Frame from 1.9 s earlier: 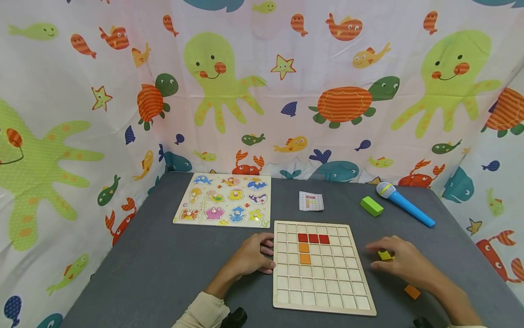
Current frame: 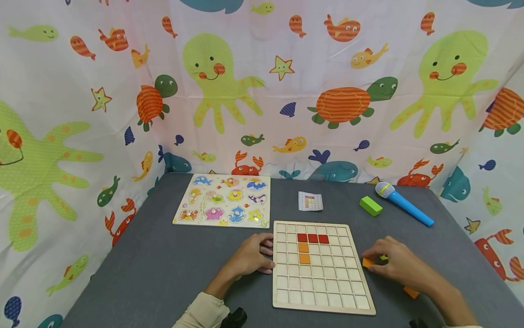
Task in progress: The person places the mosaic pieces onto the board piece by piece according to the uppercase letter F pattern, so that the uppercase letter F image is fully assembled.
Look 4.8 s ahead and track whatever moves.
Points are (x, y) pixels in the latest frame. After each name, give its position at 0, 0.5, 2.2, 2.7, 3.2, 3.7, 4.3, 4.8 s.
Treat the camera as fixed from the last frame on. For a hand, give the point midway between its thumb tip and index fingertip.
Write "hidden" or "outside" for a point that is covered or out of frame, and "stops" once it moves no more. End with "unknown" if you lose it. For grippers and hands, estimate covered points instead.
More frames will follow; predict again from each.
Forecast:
orange square mosaic tile: (368, 262) (339, 260) (306, 270) stops
right hand: (363, 262) (336, 261) (305, 270) (316, 266) (339, 264) (371, 269) (398, 276) (404, 283)

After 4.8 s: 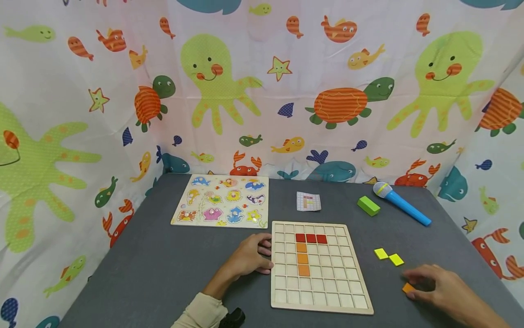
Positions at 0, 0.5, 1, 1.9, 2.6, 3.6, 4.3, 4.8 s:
orange square mosaic tile: (409, 290) (410, 289) (394, 281) (338, 273) (309, 277) (305, 283) stops
right hand: (402, 282) (403, 285) (387, 278) (332, 275) (306, 278) (305, 282) (327, 266) (356, 259)

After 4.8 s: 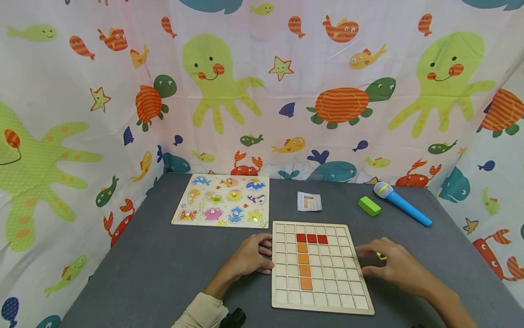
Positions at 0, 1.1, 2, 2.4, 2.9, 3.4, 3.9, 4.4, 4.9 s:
yellow square mosaic tile: (381, 255) (381, 254) (376, 254) (364, 253) (347, 253) (329, 257) (318, 260) stops
right hand: (357, 259) (380, 254) (374, 254) (362, 254) (343, 255) (327, 256) (316, 259) stops

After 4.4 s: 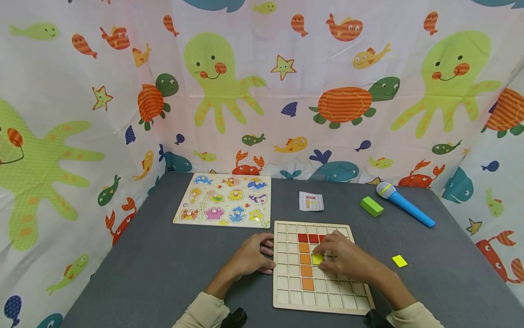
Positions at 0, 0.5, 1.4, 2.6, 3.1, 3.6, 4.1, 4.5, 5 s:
yellow square mosaic tile: (400, 261) (400, 261) (400, 261) (400, 261) (400, 262) (399, 259) (390, 254) (370, 252) (347, 253)
right hand: (317, 258) (318, 258) (349, 252) (388, 249) (394, 254) (394, 256) (385, 254) (364, 252) (343, 254)

